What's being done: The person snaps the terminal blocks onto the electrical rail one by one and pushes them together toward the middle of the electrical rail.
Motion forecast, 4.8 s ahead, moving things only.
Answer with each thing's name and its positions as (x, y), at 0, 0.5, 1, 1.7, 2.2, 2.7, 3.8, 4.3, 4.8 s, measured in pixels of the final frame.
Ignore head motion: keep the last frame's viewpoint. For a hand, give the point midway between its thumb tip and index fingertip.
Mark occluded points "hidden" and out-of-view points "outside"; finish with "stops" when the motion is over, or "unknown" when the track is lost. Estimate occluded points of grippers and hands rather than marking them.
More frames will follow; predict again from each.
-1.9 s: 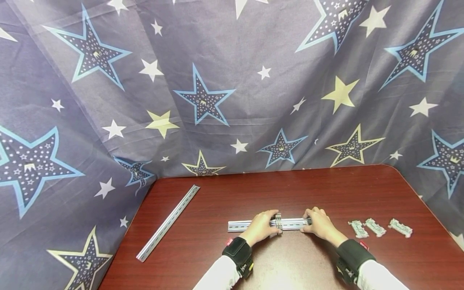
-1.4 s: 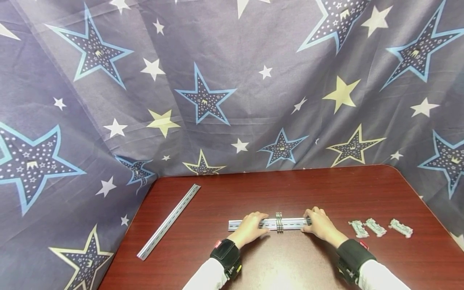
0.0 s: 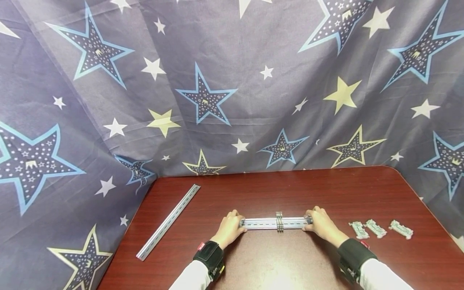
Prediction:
metal rail with group of mounted terminal blocks: (273, 223) (274, 218) (274, 214) (274, 204) (275, 198) (275, 196) stops
left hand: (236, 224) (238, 219) (239, 215) (240, 207) (241, 201) (242, 199) (241, 195) (239, 193) (229, 196)
right hand: (294, 223) (294, 218) (294, 214) (293, 204) (293, 199) (292, 195) unknown

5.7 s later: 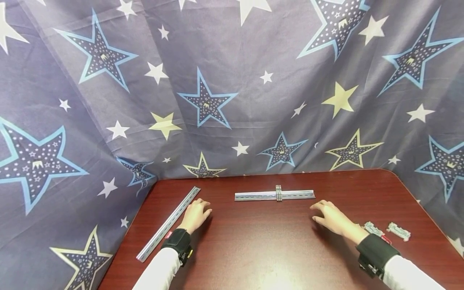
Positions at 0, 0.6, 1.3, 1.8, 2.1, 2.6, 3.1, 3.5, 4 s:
slotted silver metal rail: (170, 222) (170, 222) (170, 222) (170, 221) (171, 221) (174, 221) (191, 214) (207, 212) (226, 214)
left hand: (203, 206) (181, 214) (164, 223) (161, 225) (161, 226) (164, 225) (181, 218) (196, 216) (213, 215)
right hand: (302, 211) (306, 222) (310, 226) (310, 228) stops

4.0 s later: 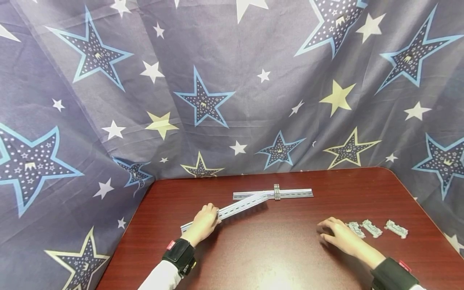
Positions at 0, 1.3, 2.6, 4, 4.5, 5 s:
slotted silver metal rail: (224, 213) (260, 229) (265, 233) (264, 233) (270, 231) (274, 227)
left hand: (211, 215) (243, 230) (244, 234) (225, 234) (230, 232) (234, 228)
right hand: (310, 229) (310, 230) (299, 228) (286, 229) (291, 228) (294, 225)

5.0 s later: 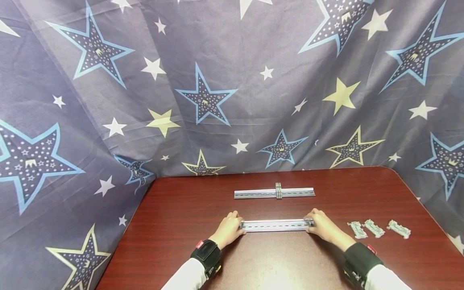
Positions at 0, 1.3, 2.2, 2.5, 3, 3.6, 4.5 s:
right hand: (296, 224) (298, 219) (311, 219) (325, 219) (341, 224) (344, 226) (344, 225)

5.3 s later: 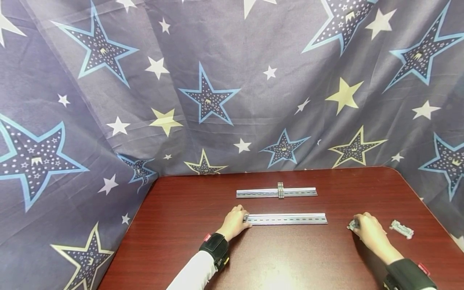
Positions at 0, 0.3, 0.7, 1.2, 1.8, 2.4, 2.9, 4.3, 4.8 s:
gray terminal block: (355, 227) (354, 228) (347, 226) (331, 219) (307, 216) (288, 218) (274, 218) (261, 219) (261, 219)
right hand: (344, 223) (344, 226) (337, 221) (321, 214) (299, 211) (280, 212) (267, 213) (255, 215) (253, 212)

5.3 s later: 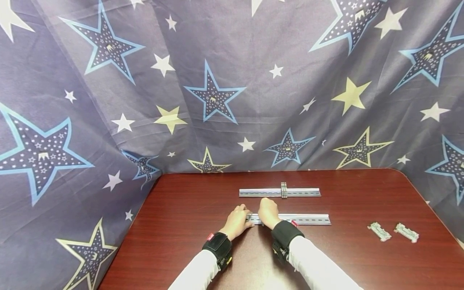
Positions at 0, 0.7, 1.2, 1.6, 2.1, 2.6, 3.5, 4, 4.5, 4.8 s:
right hand: (253, 205) (253, 205) (252, 210) (256, 210) (267, 209) (280, 211) (326, 214) (344, 215) (361, 222) (366, 224)

